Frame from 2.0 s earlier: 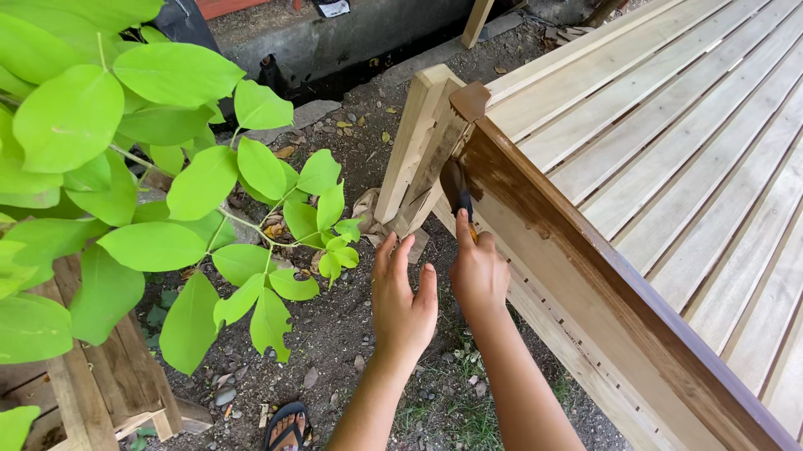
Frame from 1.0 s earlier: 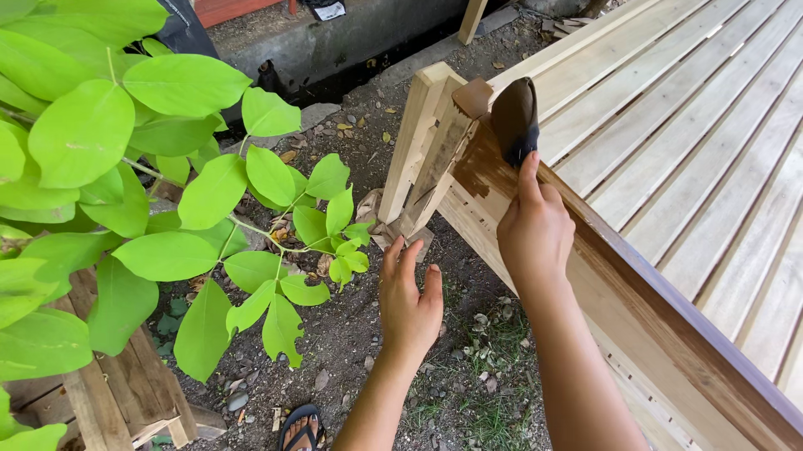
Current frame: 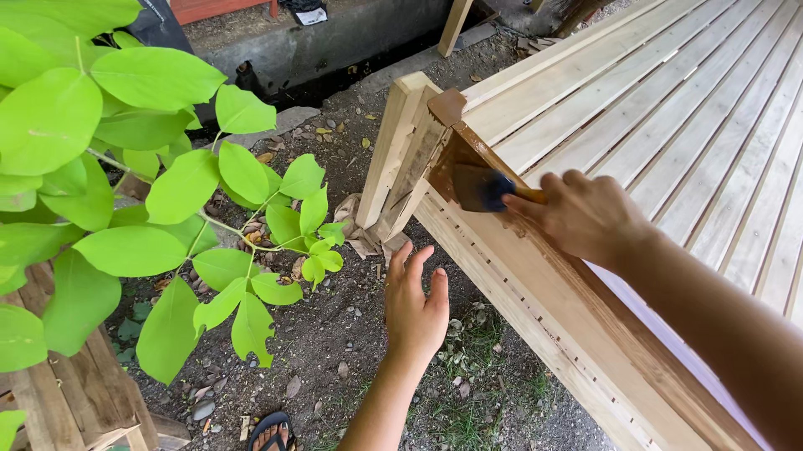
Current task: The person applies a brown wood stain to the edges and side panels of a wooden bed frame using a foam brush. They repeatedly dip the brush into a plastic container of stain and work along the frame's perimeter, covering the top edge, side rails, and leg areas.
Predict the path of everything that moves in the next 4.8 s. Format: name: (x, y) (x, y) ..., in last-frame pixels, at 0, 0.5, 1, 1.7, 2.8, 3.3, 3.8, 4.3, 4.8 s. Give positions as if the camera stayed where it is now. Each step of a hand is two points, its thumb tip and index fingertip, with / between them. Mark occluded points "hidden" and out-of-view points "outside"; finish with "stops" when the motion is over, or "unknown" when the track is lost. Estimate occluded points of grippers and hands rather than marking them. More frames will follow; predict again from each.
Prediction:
paint brush with yellow handle: (493, 190) (478, 158) (502, 167) (482, 206) (474, 218) (470, 211) (530, 260) (683, 423) outside
left hand: (440, 270)/(428, 249) (431, 266)/(419, 244) (439, 259)/(428, 237) (430, 260)/(415, 232) (409, 243)/(400, 217) (413, 230)/(407, 204) (447, 253)/(445, 226) (538, 370)/(532, 338) outside/(597, 418)
right hand: (547, 214)/(504, 192) (523, 164)/(494, 162) (570, 180)/(523, 167) (508, 253)/(490, 218) (477, 252)/(466, 230) (468, 254)/(464, 225) (542, 306)/(530, 281) outside outside

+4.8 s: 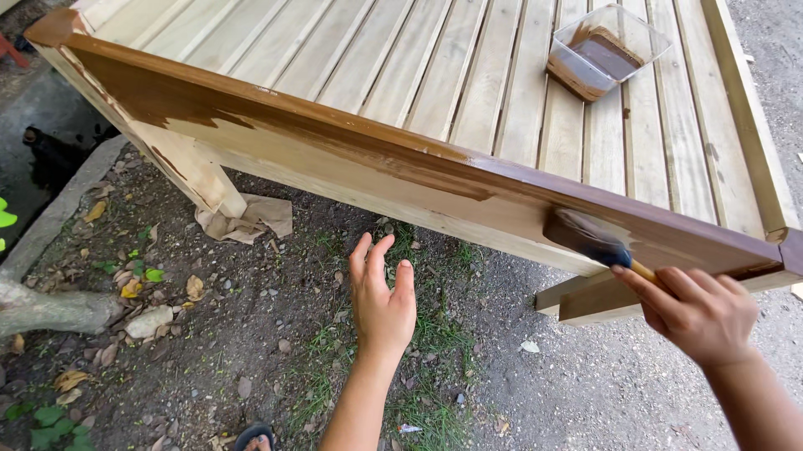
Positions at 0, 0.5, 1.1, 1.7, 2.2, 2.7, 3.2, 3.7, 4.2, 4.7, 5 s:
paint brush with yellow handle: (605, 248) (332, 138) (415, 133) (555, 199) (511, 175) (558, 199) (627, 217) (656, 220) (673, 243) (656, 259) (611, 222)
left hand: (404, 262)/(390, 237) (341, 246)/(323, 225) (277, 242)/(261, 222) (384, 262)/(360, 241) (447, 288)/(419, 266) (456, 291)/(429, 269) (514, 282)/(485, 255) (524, 288)/(498, 262) (524, 291)/(497, 264) (538, 302)/(510, 275) (526, 309)/(499, 282)
right hand: (640, 275)/(613, 262) (374, 135)/(367, 129) (476, 102)/(439, 122) (617, 176)/(569, 195) (570, 153)/(527, 161) (625, 172)/(578, 189) (705, 208)/(639, 210) (738, 197)/(662, 213) (749, 234)/(685, 240) (706, 259)/(699, 247) (691, 212)/(634, 222)

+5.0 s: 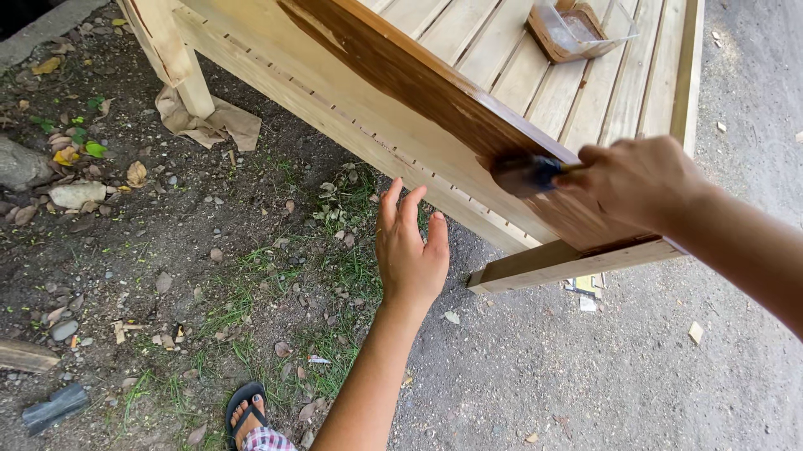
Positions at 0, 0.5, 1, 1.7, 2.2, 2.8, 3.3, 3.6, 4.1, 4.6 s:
paint brush with yellow handle: (538, 173) (562, 188) (581, 199) (621, 224) (547, 219) (582, 231) (473, 143) (450, 141) (411, 124) (439, 132)
left hand: (437, 214)/(422, 187) (436, 216)/(420, 190) (436, 211)/(419, 188) (474, 220)/(459, 194) (458, 222)/(444, 198) (438, 215)/(424, 190) (426, 210)/(411, 186) (421, 203)/(405, 180) (369, 198)/(352, 175) (353, 187)/(333, 164)
right hand: (603, 174)/(557, 178) (622, 182)/(576, 187) (633, 185)/(589, 194) (688, 224)/(641, 226) (580, 233)/(559, 223) (606, 224)/(580, 220) (524, 165)/(517, 145) (488, 135)/(498, 138) (443, 122)/(444, 123) (464, 118)/(459, 125)

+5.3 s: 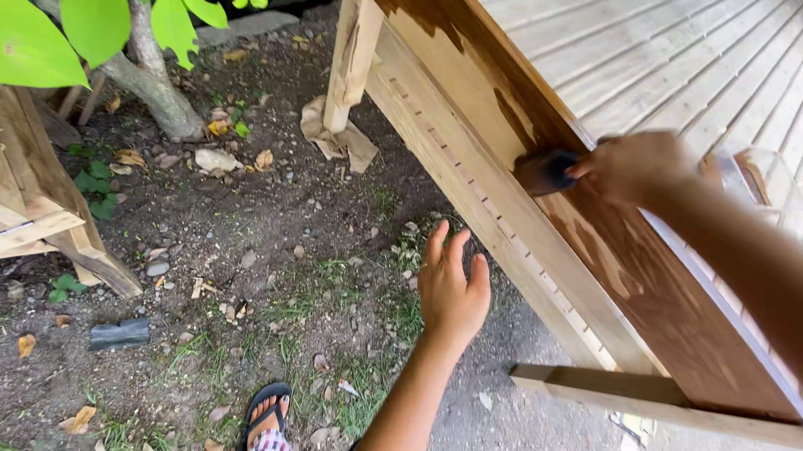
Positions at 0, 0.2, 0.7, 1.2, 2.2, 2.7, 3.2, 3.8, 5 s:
paint brush with yellow handle: (556, 169) (581, 169) (534, 160) (527, 162) (640, 420) (659, 396) (561, 224) (640, 324) (538, 246)
left hand: (480, 259)/(465, 235) (489, 249)/(474, 224) (479, 257)/(464, 232) (472, 244)/(462, 219) (576, 306)/(581, 285) (630, 275)/(637, 260) (574, 186)/(590, 180) (573, 177)/(587, 175) (574, 190)/(585, 189)
right hand: (609, 175)/(574, 181) (640, 183)/(607, 178) (574, 175)/(562, 173) (550, 183)/(575, 179) (599, 436)/outside (620, 381)/(640, 399) (526, 217)/(542, 234) (613, 317)/(614, 332) (507, 246)/(517, 257)

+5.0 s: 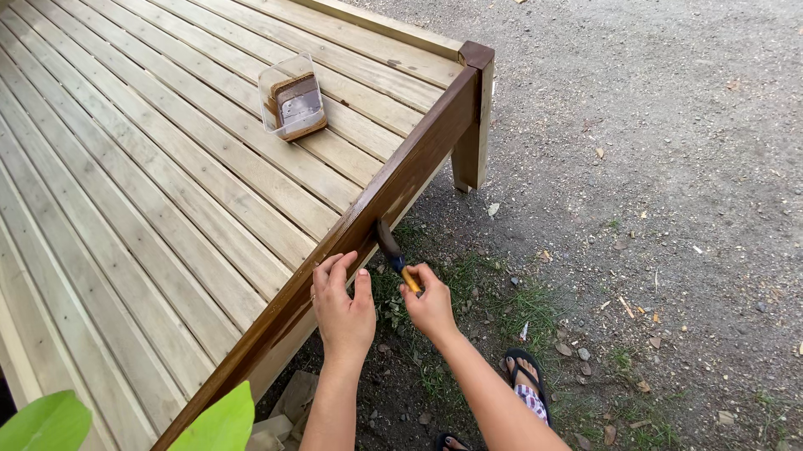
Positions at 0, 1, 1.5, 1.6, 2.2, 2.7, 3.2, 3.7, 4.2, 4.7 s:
paint brush with yellow handle: (394, 257) (429, 223) (419, 239) (431, 210) (430, 225) (351, 352) (446, 207) (390, 223) (316, 326) (308, 387)
left hand: (363, 272)/(354, 255) (357, 271)/(348, 255) (355, 279)/(346, 263) (349, 280)/(340, 264) (354, 280)/(344, 264) (322, 292)/(313, 275) (353, 270)/(344, 255) (305, 298)/(295, 282) (259, 321)/(250, 303) (198, 378)/(190, 367)
right hand: (403, 285)/(408, 271) (433, 242)/(439, 234) (426, 262)/(432, 254) (434, 235)/(440, 227) (433, 247)/(440, 235) (346, 369)/(350, 350) (455, 221)/(447, 227) (385, 232)/(366, 240) (305, 333)/(292, 352) (306, 405)/(313, 415)

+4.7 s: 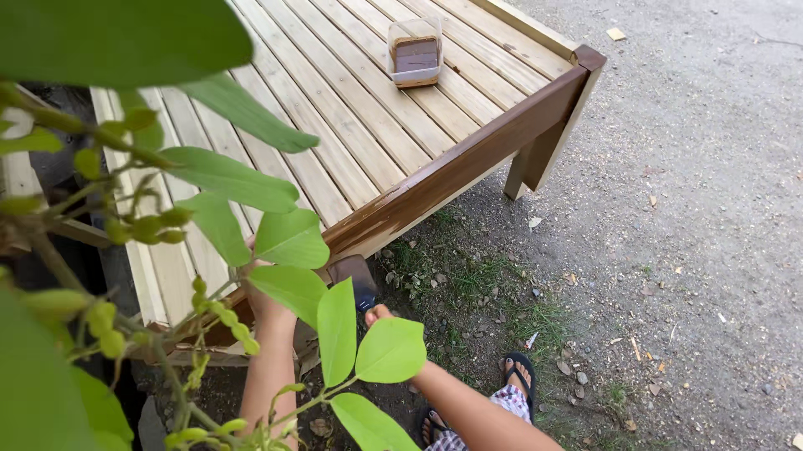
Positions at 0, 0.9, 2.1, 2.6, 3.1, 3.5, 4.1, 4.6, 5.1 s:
paint brush with yellow handle: (361, 292) (406, 216) (318, 242) (298, 238) (304, 228) (313, 248) (358, 219) (353, 219) (398, 209)
left hand: (287, 248)/(281, 237) (319, 295)/(297, 298) (347, 308)/(332, 314) (339, 311)/(328, 317) (346, 315)/(338, 320) (355, 314)/(346, 317) (366, 314)/(358, 319) (371, 305)/(364, 308) (370, 311)/(362, 314)
right hand: (357, 305)/(359, 316) (412, 203)/(416, 192) (321, 216)/(317, 221) (298, 217)/(299, 209) (305, 207)/(307, 198) (323, 227)/(317, 226) (352, 209)/(341, 207) (370, 200)/(361, 195) (386, 195)/(379, 200)

